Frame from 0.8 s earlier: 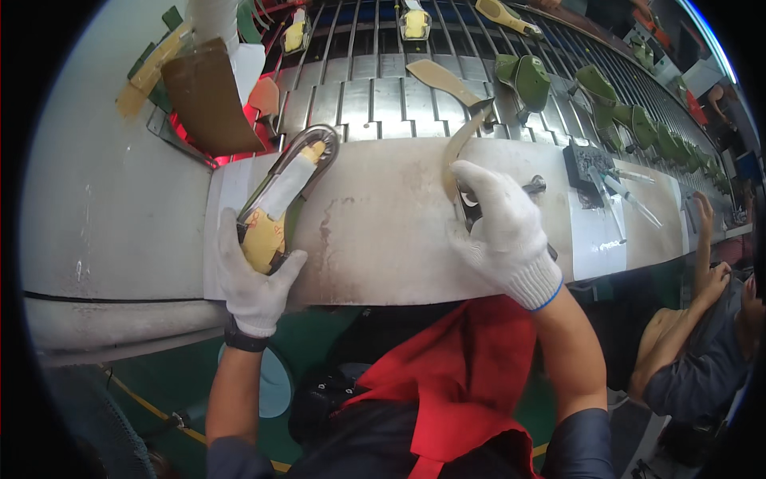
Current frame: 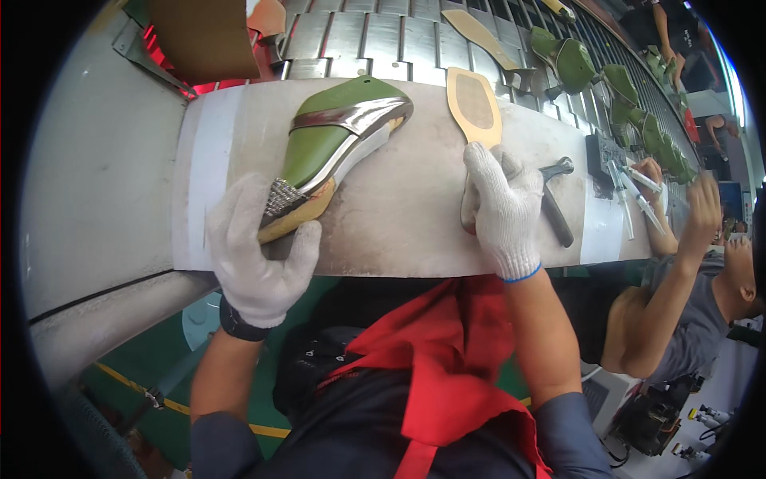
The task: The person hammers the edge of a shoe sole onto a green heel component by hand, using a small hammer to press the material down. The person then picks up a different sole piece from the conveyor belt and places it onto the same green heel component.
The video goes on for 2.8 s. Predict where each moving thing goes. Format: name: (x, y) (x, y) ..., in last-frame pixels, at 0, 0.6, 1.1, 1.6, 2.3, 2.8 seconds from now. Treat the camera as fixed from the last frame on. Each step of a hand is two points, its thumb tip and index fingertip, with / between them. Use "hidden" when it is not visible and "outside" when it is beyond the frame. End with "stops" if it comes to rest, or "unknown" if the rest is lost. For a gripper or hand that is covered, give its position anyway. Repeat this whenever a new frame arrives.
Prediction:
green shoe last with metallic upper: (335, 150) (255, 184) (343, 163) (468, 212) (549, 281) (541, 299)
tan heeled shoe sole: (478, 132) (495, 163) (482, 302) (528, 319) (486, 314) (506, 335)
left hand: (304, 219)/(257, 177) (196, 174)/(180, 132) outside (486, 72)/(495, 42) (568, 416)/(565, 194) (557, 411)/(584, 244)
right hand: (470, 141)/(472, 179) (499, 227)/(504, 210) (476, 320)/(457, 308) (535, 350)/(487, 314) (482, 359)/(438, 353) (474, 365)/(437, 358)

